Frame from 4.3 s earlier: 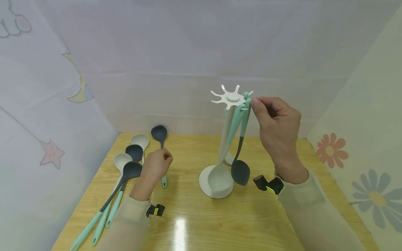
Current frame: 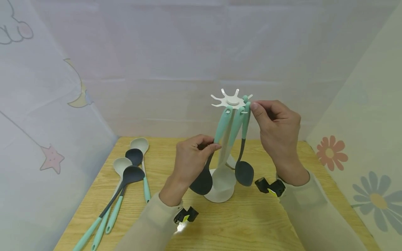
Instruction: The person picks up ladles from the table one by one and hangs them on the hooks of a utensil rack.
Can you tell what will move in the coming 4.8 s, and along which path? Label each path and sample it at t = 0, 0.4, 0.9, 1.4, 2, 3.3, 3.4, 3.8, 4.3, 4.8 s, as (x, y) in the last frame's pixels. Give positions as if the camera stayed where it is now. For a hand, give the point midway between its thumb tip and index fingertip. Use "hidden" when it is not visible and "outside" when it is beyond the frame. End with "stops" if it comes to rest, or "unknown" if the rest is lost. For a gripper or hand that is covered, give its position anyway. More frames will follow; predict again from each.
dark ladle with mint handle: (109, 205) (109, 205) (109, 205) (109, 205) (109, 205) (115, 197) (116, 196) (119, 195) (122, 193) (139, 184)
left hand: (223, 145) (224, 145) (226, 144) (225, 142) (192, 148) (115, 203) unknown

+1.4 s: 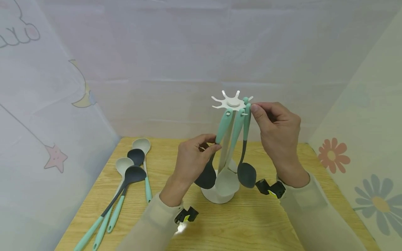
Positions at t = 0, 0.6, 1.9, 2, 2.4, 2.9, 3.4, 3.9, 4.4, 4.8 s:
dark ladle with mint handle: (111, 204) (111, 204) (117, 196) (118, 195) (120, 194) (123, 192) (140, 183) (149, 182) (159, 174) (166, 167)
left hand: (225, 143) (193, 149) (116, 202) unknown

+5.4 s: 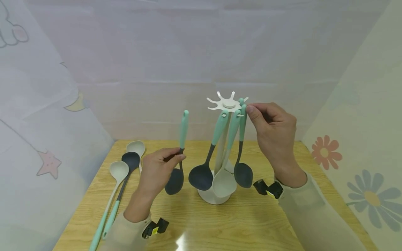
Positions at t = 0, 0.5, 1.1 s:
dark ladle with mint handle: (181, 151) (189, 147) (193, 145)
left hand: (187, 153) (196, 147) (201, 144)

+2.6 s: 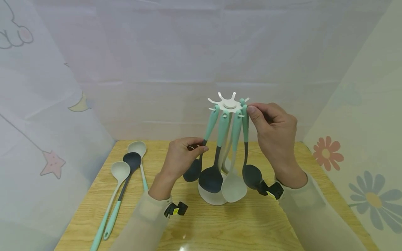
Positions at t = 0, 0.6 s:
right hand: (253, 107) (244, 115)

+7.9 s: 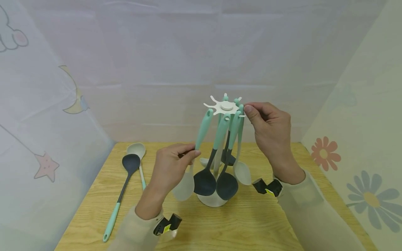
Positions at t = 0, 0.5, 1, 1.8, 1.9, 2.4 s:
left hand: (203, 150) (207, 147) (208, 147) (208, 148) (208, 147) (186, 154)

